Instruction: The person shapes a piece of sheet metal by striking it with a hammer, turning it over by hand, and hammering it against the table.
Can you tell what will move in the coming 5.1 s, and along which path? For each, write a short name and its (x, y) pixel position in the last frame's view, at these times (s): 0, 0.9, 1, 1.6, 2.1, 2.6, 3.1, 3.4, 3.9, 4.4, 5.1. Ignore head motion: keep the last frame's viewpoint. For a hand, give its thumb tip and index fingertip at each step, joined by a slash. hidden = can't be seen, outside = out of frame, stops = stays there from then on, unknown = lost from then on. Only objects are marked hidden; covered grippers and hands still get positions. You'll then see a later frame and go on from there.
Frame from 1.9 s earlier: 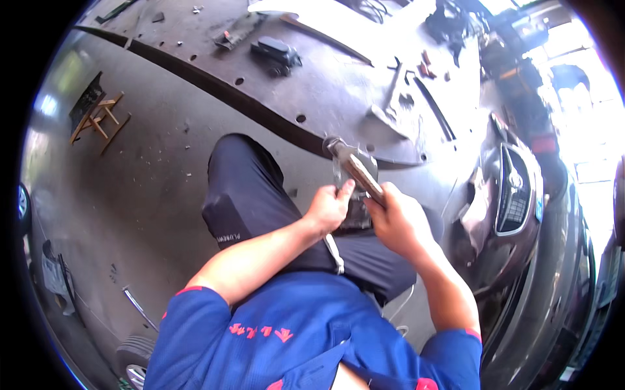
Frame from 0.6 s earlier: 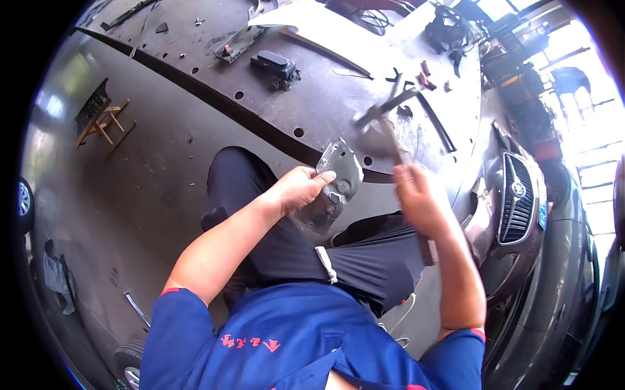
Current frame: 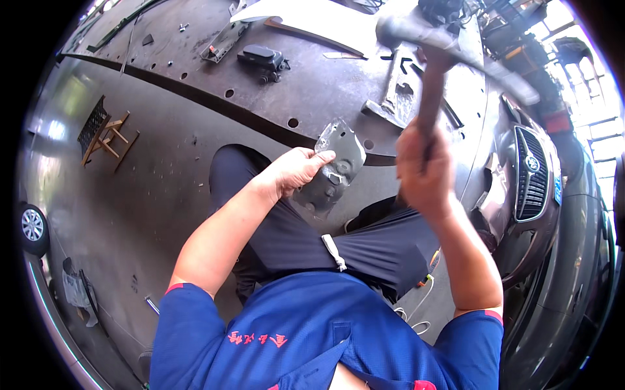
gray sheet metal plate with holes: (332, 170) (329, 168) (325, 166) (317, 165) (340, 180) (350, 177) (347, 174) (344, 179) (339, 175) (318, 173) (351, 178)
wooden-handled hammer: (431, 97) (383, 147) (398, 134) (474, 110) (465, 113) (376, 161) (378, 126) (394, 149) (400, 154) (398, 177) (404, 158)
left hand: (333, 153)/(336, 167) (328, 150)/(326, 166) (323, 149)/(325, 163) (314, 147)/(316, 166) (332, 165)/(338, 192) (344, 166)/(349, 199) (338, 166)/(343, 199) (335, 164)/(339, 197) (329, 165)/(336, 189) (317, 180)/(323, 182) (340, 204)/(322, 148)
right hand: (397, 133)/(402, 139) (380, 165)/(390, 171) (396, 152)/(404, 163) (438, 149)/(431, 156) (427, 161)/(427, 163) (382, 173)/(395, 175) (382, 159)/(396, 166) (397, 175)/(406, 180) (392, 181)/(400, 185) (393, 188)/(395, 201) (374, 173)/(380, 170)

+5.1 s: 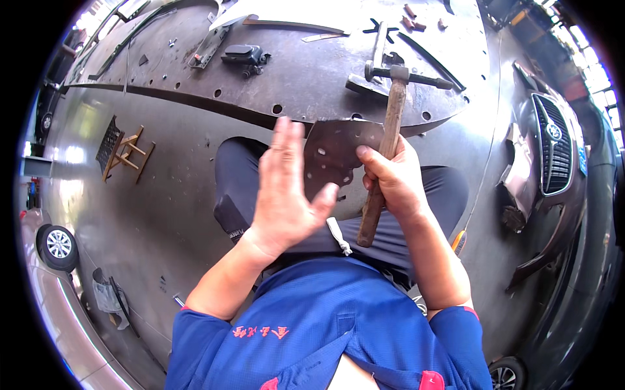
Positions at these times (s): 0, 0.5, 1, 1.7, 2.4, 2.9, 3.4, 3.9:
gray sheet metal plate with holes: (337, 156) (317, 157) (330, 153) (323, 133) (312, 119) (301, 116) (303, 112) (305, 107)
wooden-handled hammer: (392, 127) (411, 116) (399, 95) (377, 83) (383, 47) (448, 1) outside (394, 30)
left hand: (329, 184)/(300, 129) (317, 162)/(328, 162) (331, 158)/(341, 163) (326, 134)/(338, 135) (316, 121)/(326, 125) (305, 120)/(316, 122) (304, 116)/(313, 121) (306, 112)/(315, 116)
right hand: (359, 146)/(369, 143) (400, 135)/(397, 146) (391, 131)/(397, 133) (371, 102)/(383, 109) (382, 76)/(393, 90) (410, 46)/(412, 66) (396, 8)/(393, 21) (371, 67)/(377, 68)

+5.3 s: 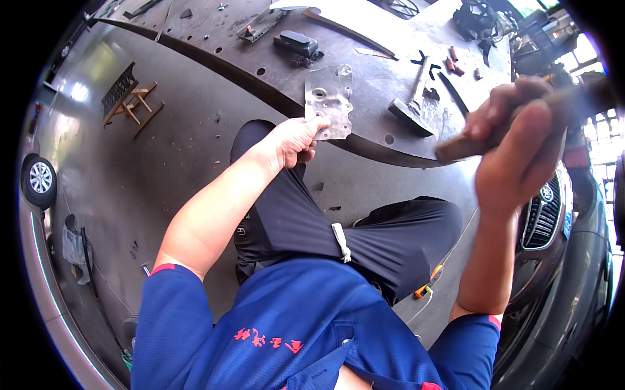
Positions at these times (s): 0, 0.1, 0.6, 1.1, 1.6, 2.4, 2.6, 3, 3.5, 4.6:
gray sheet metal plate with holes: (329, 102) (332, 102) (331, 100) (330, 99) (330, 94) (324, 93) (318, 92) (327, 99) (330, 99) (325, 100)
wooden-handled hammer: (542, 112) (451, 116) (415, 115) (371, 113) (377, 110) (380, 107) (421, 66) (405, 87) (436, 58) (425, 83)
left hand: (328, 120)/(320, 130) (333, 118)/(326, 129) (333, 118)/(325, 128) (336, 112)/(329, 123) (334, 116)/(326, 125) (326, 107)/(321, 119) (330, 106)/(325, 119) (338, 112)/(334, 125) stops
right hand: (516, 106)/(488, 89) (433, 138)/(424, 134) (417, 121)/(418, 130) (392, 125)/(403, 128) (379, 140)/(391, 147) (384, 125)/(393, 131) (410, 97)/(416, 111) (405, 112)/(413, 121) (410, 85)/(415, 95) (403, 113)/(412, 124)

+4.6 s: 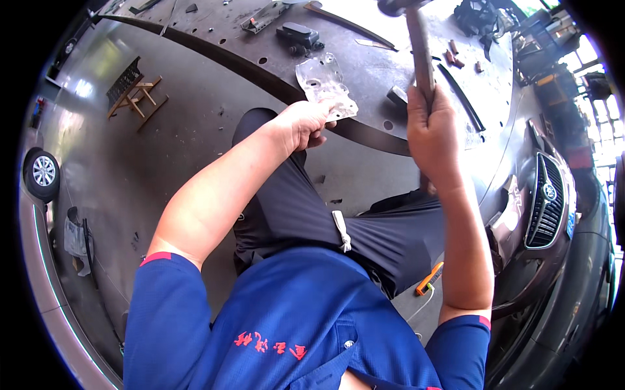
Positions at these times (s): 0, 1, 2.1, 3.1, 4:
gray sheet metal plate with holes: (326, 88) (326, 86) (343, 109) (353, 112) (358, 118)
wooden-handled hammer: (423, 68) (389, 82) (391, 142) (397, 116) (436, 107)
left hand: (337, 102)/(335, 118) (335, 101)/(339, 120) (315, 114)/(335, 108) (335, 126)/(350, 120) (330, 125)/(349, 121)
right hand: (402, 96)/(411, 109) (393, 103)/(404, 115) (390, 165)/(397, 177) (395, 141)/(405, 146) (412, 140)/(420, 148)

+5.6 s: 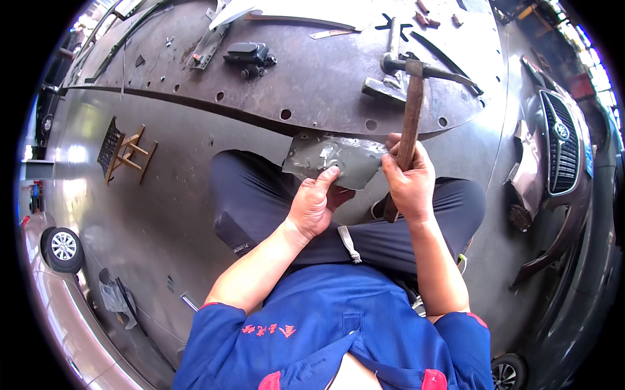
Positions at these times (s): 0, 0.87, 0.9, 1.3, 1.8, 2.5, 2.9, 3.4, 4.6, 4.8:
gray sheet metal plate with holes: (334, 160) (320, 162) (320, 160) (310, 156) (304, 174) (299, 162) (289, 142) (320, 154) (298, 150) (293, 149)
wooden-handled hammer: (410, 122) (462, 115) (463, 111) (462, 87) (456, 91) (454, 78) stops
metal-handled heavy hammer: (391, 70) (391, 70) (391, 70) (391, 70) (391, 70) (353, 77) (359, 86) (418, 106) (350, 86) (346, 81)
left hand: (333, 168)/(345, 160) (307, 169)/(315, 150) (309, 169)/(316, 150) (300, 170)/(308, 142) (291, 160)/(303, 162) (286, 156)/(300, 145) (283, 139)/(284, 129) (315, 155)/(322, 146) (289, 149)/(298, 134) (286, 148)/(294, 134)
right hand: (384, 156)/(392, 142) (448, 125)/(444, 134) (450, 121)/(445, 131) (453, 106)/(462, 109) (448, 102)/(463, 98) (368, 103)/(359, 88) (373, 64)/(356, 67) (424, 133)/(419, 135) (360, 74)/(344, 74) (357, 125)/(343, 91)

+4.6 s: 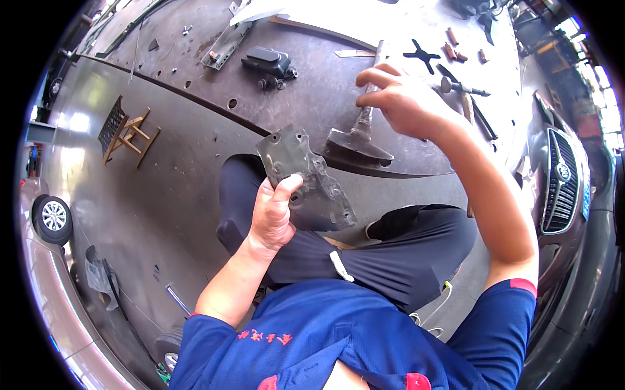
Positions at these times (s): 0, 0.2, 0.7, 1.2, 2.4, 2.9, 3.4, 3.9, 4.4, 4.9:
gray sheet metal plate with holes: (306, 179) (301, 177) (308, 184) (313, 171) (266, 93) (308, 136) (357, 184) (359, 183) (338, 192) (319, 197)
wooden-handled hammer: (468, 112) (468, 112) (468, 112) (468, 112) (468, 112) (468, 112) (468, 112) (468, 136) (496, 152) (426, 131)
metal-handled heavy hammer: (365, 117) (363, 112) (357, 126) (351, 112) (380, 105) (352, 99) (353, 116) stops
black latch assembly: (270, 64) (270, 64) (270, 64) (240, 78) hidden (252, 65) stops
left hand: (297, 178)/(308, 162) (294, 176)/(304, 161) (301, 186)/(310, 168) (308, 171)/(317, 155) (249, 84)/(264, 80) (290, 125)/(313, 122) (350, 184)/(357, 170) (351, 177)/(354, 167) (328, 187)/(335, 176) (303, 190)/(319, 178)
right hand: (378, 106)/(362, 103) (367, 160)/(358, 122) (395, 162)/(362, 147) (398, 135)/(363, 130) (403, 149)/(382, 134) (390, 140)/(356, 130) (396, 155)/(369, 142) (459, 157)/(474, 139) (470, 188)/(470, 173) (397, 162)/(397, 148)

